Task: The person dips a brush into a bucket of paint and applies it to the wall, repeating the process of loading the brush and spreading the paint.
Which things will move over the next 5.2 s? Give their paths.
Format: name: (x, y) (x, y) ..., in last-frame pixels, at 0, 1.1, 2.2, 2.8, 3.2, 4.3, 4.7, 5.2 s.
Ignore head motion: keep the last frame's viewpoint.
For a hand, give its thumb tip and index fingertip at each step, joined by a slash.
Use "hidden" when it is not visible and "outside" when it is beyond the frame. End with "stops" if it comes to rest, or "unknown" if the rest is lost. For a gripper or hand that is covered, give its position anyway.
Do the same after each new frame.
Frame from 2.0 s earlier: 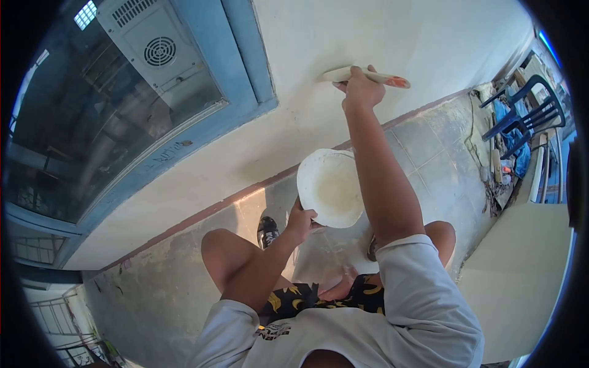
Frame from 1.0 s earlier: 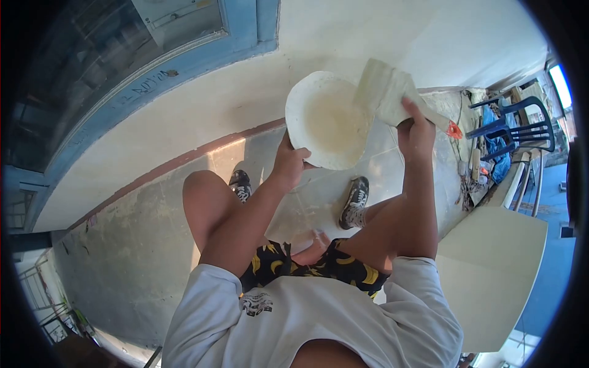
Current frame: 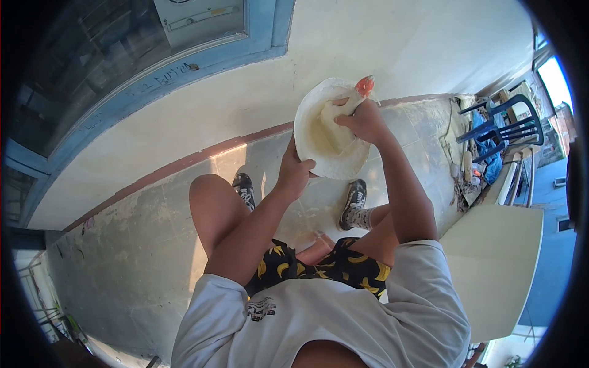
white paint bucket: (331, 129) (341, 146) (329, 147) (338, 112) outside outside outside (206, 17)
wide paintbrush with red-tipped handle: (346, 109) (393, 178) (384, 166) (400, 92) hidden hidden hidden outside
left hand: (313, 164)/(306, 130) (326, 180)/(322, 152) (319, 184)/(312, 159) (319, 133)/(313, 123) outside unknown
right hand: (339, 121)/(337, 105) (385, 177)/(400, 162) (376, 169)/(386, 152) (393, 100)/(399, 79) unknown

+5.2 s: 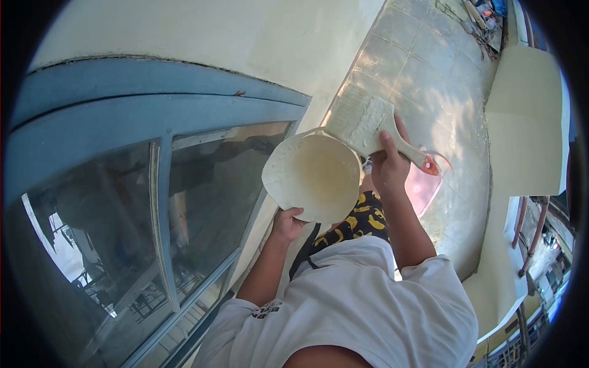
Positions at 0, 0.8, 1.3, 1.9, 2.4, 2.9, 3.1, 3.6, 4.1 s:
white paint bucket: (312, 178) (295, 206) (294, 207) (294, 208) (293, 208) stops
wide paintbrush with red-tipped handle: (379, 132) (334, 73) (326, 61) (324, 59) (311, 55) (303, 55) (332, 71) (343, 49) (312, 67)
left hand: (301, 209)/(301, 191) (286, 238)/(285, 219) (286, 237)/(285, 219) (285, 239)/(284, 220) (285, 240)/(283, 221) (285, 240)/(283, 221) (284, 240)/(282, 222) stops
right hand: (385, 132)/(387, 113) (327, 70)/(340, 57) (320, 57)/(334, 42) (319, 54)/(332, 37) (302, 52)/(319, 33) (290, 49)/(312, 29) (321, 66)/(338, 50) (333, 42)/(349, 24) (299, 62)/(314, 49)

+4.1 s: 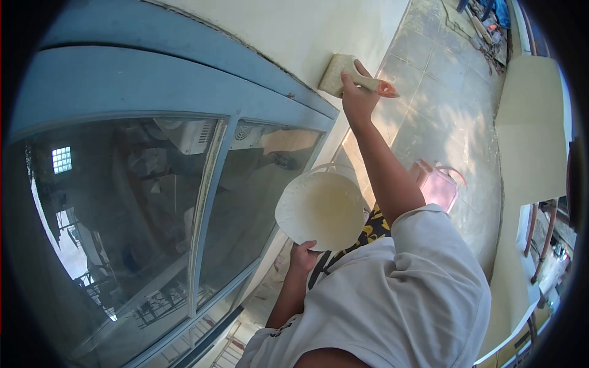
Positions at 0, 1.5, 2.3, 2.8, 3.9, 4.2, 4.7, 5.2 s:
white paint bucket: (321, 211) (310, 204) (308, 200) (307, 195) (306, 190) stops
wide paintbrush with red-tipped handle: (353, 78) outside (374, 32) outside outside (352, 43) outside hidden
left hand: (313, 241)/(310, 224) (309, 241)/(304, 221) (309, 238)/(303, 217) (309, 235)/(302, 214) (309, 231)/(302, 209) stops
right hand: (344, 73)/(355, 63) outside (365, 19)/(378, 3) outside unknown

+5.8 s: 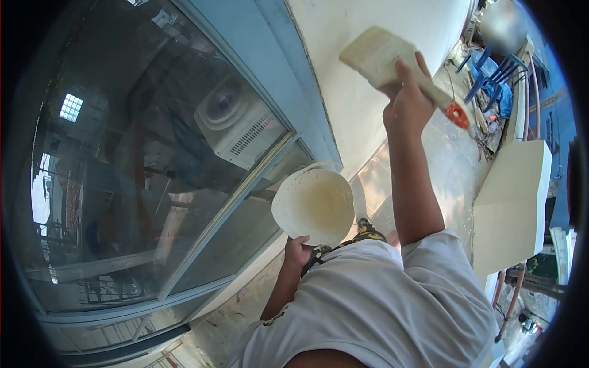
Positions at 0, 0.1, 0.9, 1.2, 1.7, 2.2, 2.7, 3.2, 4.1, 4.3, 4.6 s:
white paint bucket: (313, 206) (315, 206) (359, 189) (368, 188) (368, 193) (361, 199) (350, 210) (362, 192) (378, 165) stops
wide paintbrush with red-tipped handle: (399, 68) (384, 88) (409, 163) (388, 170) (376, 175) (368, 183) (371, 203) (390, 188) (384, 149) (381, 148) (403, 143)
left hand: (307, 237)/(303, 222) (308, 236)/(305, 221) (348, 218)/(343, 203) (358, 215)/(352, 199) (358, 221)/(351, 203) (347, 228)/(342, 208) (335, 238)/(332, 216) (349, 221)/(343, 201) (376, 196)/(363, 182) stops
right hand: (397, 61)/(409, 52) (382, 73)/(392, 66) (406, 164)/(401, 149) (385, 178)/(378, 164) (374, 184)/(368, 171) (366, 191)/(360, 176) (365, 208)/(363, 190) (384, 193)/(382, 176) (383, 155)/(375, 144) (381, 154)/(372, 144) (398, 152)/(390, 138)

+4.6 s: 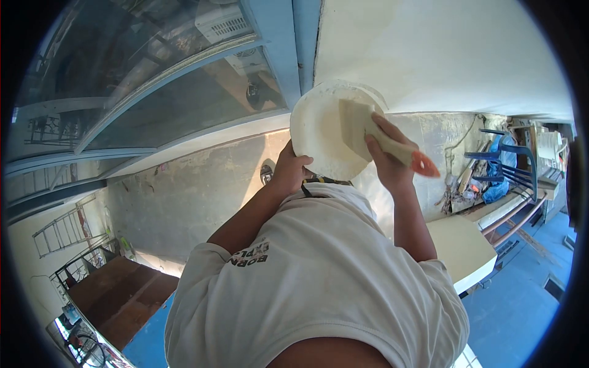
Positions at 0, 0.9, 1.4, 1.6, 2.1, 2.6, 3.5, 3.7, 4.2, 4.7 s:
white paint bucket: (334, 130) (318, 145) (311, 140) (305, 140) (293, 139) (291, 135) (290, 135) (288, 137) (287, 137) (276, 137)
wide paintbrush with red-tipped handle: (377, 136) (343, 172) (352, 172) (372, 153) (440, 62) (461, 58) (450, 58) (435, 84) (490, 88) (380, 86)
left hand: (312, 159)/(310, 137) (290, 168)/(295, 146) (285, 162)/(289, 141) (280, 164)/(284, 144) (268, 167)/(269, 146) (267, 164)/(269, 143) (267, 164)/(268, 144) (265, 166)/(268, 146) (264, 165)/(266, 147) (255, 166)/(256, 148)
right hand: (364, 140)/(367, 120) (337, 177)/(345, 163) (350, 173)/(362, 157) (378, 153)/(384, 140) (444, 60)/(455, 61) (463, 59)/(476, 62) (446, 48)/(461, 52) (436, 77)/(450, 79) (492, 78)/(502, 76) (383, 80)/(393, 82)

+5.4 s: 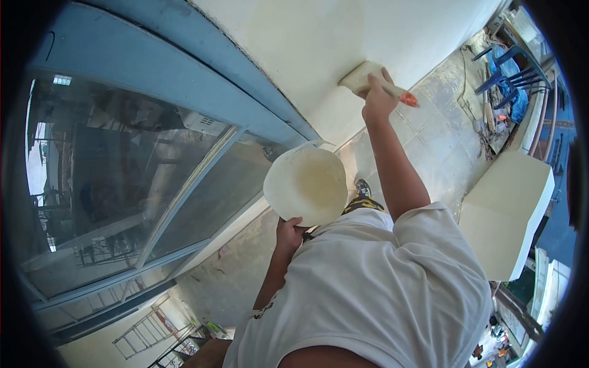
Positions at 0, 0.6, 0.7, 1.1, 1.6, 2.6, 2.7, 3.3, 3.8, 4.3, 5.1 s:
white paint bucket: (306, 186) (315, 181) (317, 181) (318, 184) (314, 185) (311, 186) (309, 186) (309, 188) (308, 193) (309, 192) (295, 204)
wide paintbrush with red-tipped handle: (376, 84) (405, 6) outside (387, 16) (397, 29) (355, 84) (367, 60) (386, 56) (353, 98) (340, 122) (363, 100)
left hand: (299, 218)/(294, 203) (307, 216)/(302, 199) (309, 216)/(304, 200) (310, 218)/(305, 200) (306, 218)/(302, 201) (301, 218)/(296, 201) (300, 218)/(295, 200) (299, 220)/(295, 203) (299, 224)/(294, 208) (301, 223)/(296, 208) (284, 232)/(282, 216)
right hand: (373, 74)/(383, 66) outside outside (386, 5)/outside (394, 29)/(407, 18) (351, 77)/(365, 66) (360, 55)/(376, 41) (386, 57)/(402, 37) (352, 93)/(361, 84) (337, 116)/(345, 108) (363, 98)/(376, 82)

